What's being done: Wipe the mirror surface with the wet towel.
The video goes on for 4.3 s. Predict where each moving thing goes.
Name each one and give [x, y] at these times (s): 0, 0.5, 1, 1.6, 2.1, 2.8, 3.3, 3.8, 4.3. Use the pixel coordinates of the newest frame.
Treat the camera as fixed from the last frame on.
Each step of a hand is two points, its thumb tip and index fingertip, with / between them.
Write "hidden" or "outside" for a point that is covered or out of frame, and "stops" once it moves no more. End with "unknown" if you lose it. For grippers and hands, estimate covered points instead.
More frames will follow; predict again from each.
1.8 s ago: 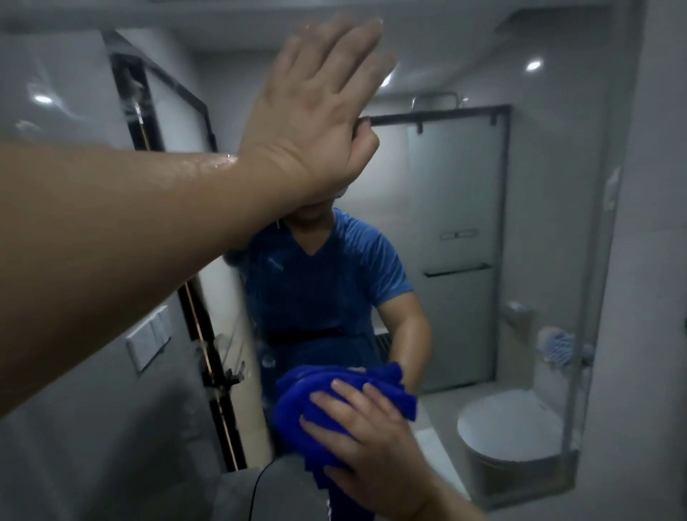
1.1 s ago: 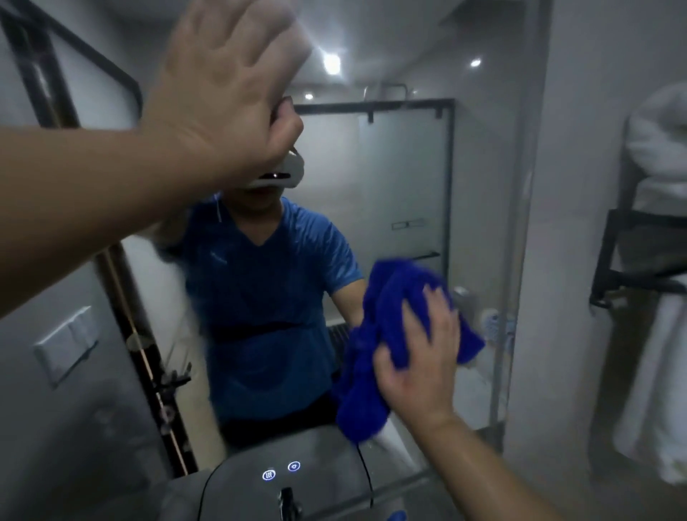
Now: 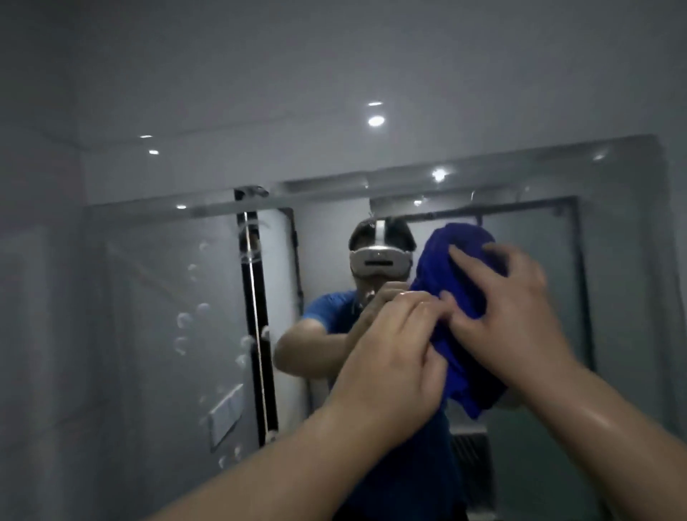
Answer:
blue towel: [459, 306] [405, 283] [248, 243] [268, 286] [179, 357] [323, 474] [204, 371] outside [242, 420]
left hand: [424, 350]/[442, 317] [444, 299]/[430, 229] [260, 247]/[260, 205] [307, 278]/[298, 231] [198, 363]/[203, 316] [353, 511]/[368, 461] [231, 357]/[200, 318] outside [262, 429]/[246, 383]
right hand: [446, 295]/[454, 253] [465, 248]/[441, 226] [391, 188]/[393, 177] [388, 193]/[391, 175] [389, 193]/[393, 182] [414, 107]/[414, 99] [371, 210]/[368, 184] [342, 345]/[344, 339] [340, 345]/[343, 336]

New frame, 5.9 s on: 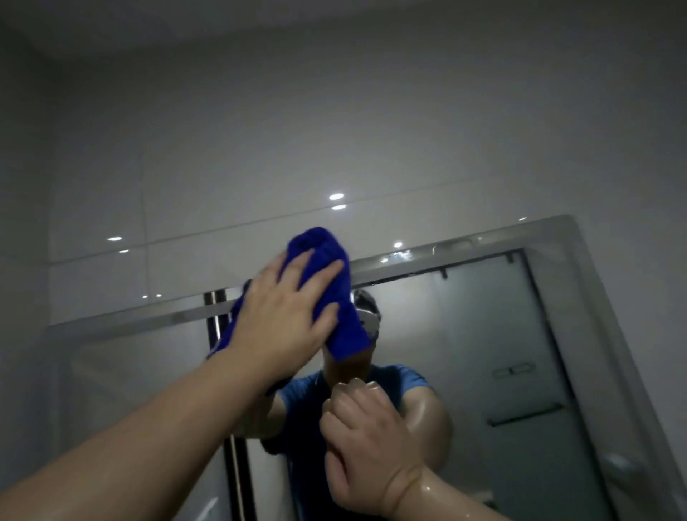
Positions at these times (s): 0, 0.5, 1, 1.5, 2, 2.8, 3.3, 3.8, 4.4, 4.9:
blue towel: [301, 301] [312, 296] [324, 291] [130, 341] [146, 331] [333, 274] [348, 266] [407, 275] [460, 273] [328, 340]

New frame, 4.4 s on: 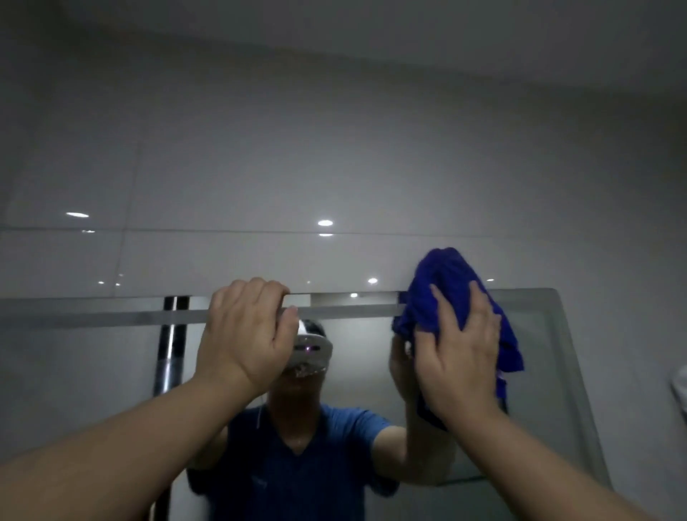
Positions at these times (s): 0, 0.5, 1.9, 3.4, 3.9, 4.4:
blue towel: [453, 328] [308, 374] [545, 314] [317, 304] [318, 296] [217, 307]
left hand: [286, 303]/[285, 306] [284, 299]/[291, 297] [288, 317]/[279, 301] [266, 316]/[262, 266] [364, 322]/[351, 272] [220, 327]/[216, 284]
right hand: [427, 324]/[438, 290] [283, 436]/[273, 376] [539, 306]/[544, 305] [286, 353]/[302, 274] [394, 277]/[377, 253] [374, 310]/[376, 288]

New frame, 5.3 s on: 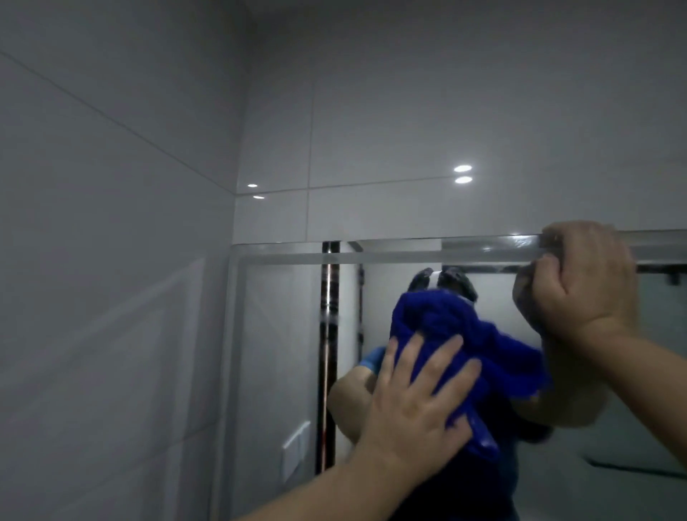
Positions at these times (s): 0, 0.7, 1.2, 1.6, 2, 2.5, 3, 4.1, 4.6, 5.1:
blue towel: [456, 360] [269, 269] [405, 440] [371, 400] [305, 290] [276, 428] [322, 506] outside [291, 325] [336, 456]
left hand: [461, 418]/[470, 361] [299, 260]/[281, 234] [402, 508]/[415, 453] [370, 463]/[384, 400] [334, 315]/[326, 266] [293, 477]/[285, 422] outside/[354, 497] outside [331, 364]/[319, 326] [323, 452]/[325, 425]
right hand: [548, 260]/[546, 244] [549, 262]/[546, 245] [537, 265]/[542, 249] [499, 304]/[505, 263] [424, 373]/[419, 356] [412, 385]/[417, 376] [413, 381]/[418, 377] [415, 383]/[416, 377] [408, 372]/[413, 376] [410, 374]/[411, 378]

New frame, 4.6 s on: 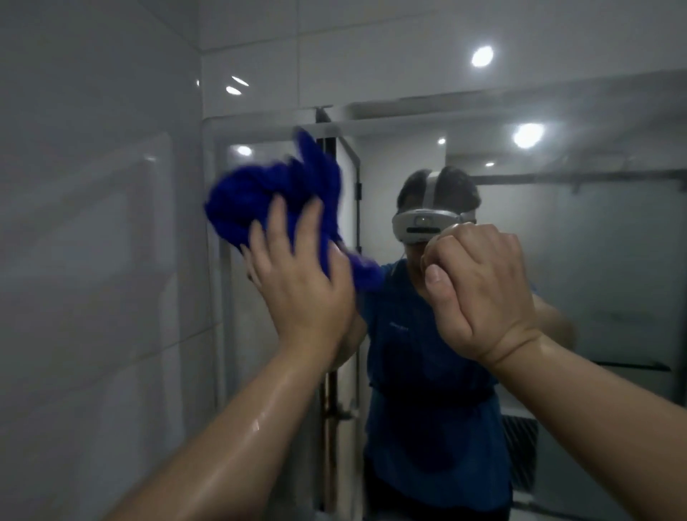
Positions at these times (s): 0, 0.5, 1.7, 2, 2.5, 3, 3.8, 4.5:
blue towel: [288, 215] [347, 354] [326, 118] [351, 114] [672, 89] [319, 119] outside outside
left hand: [338, 259]/[322, 217] [333, 351]/[334, 324] [362, 88]/[342, 99] [400, 83]/[372, 98] outside [349, 91]/[332, 89] outside outside
right hand: [434, 260]/[436, 267] [437, 262]/[435, 269] outside outside outside outside outside outside

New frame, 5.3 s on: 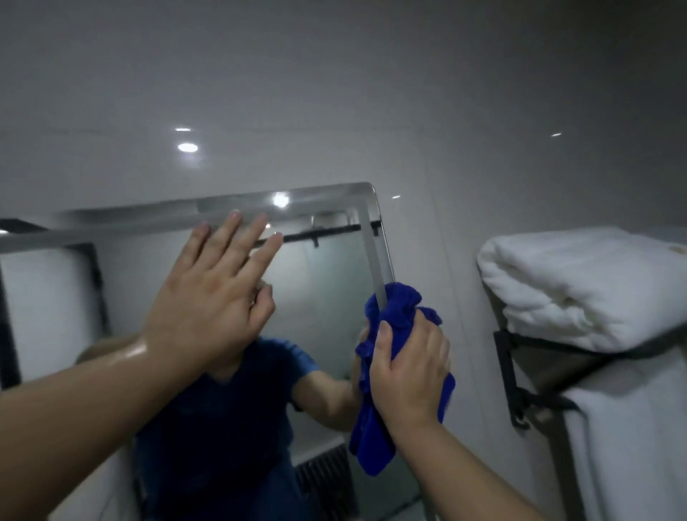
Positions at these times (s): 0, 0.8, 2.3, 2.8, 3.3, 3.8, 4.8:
blue towel: [399, 365] [354, 248] outside [385, 298] [406, 476] outside outside
left hand: [266, 285]/[270, 232] [265, 285]/[267, 229] [308, 433]/[327, 378] [310, 434]/[325, 377] [309, 434]/[324, 377] [306, 435]/[325, 381] [313, 489]/[324, 439]
right hand: [387, 320]/[406, 314] [339, 219]/[362, 182] outside [361, 288]/[386, 250] [413, 428]/[430, 414] outside outside

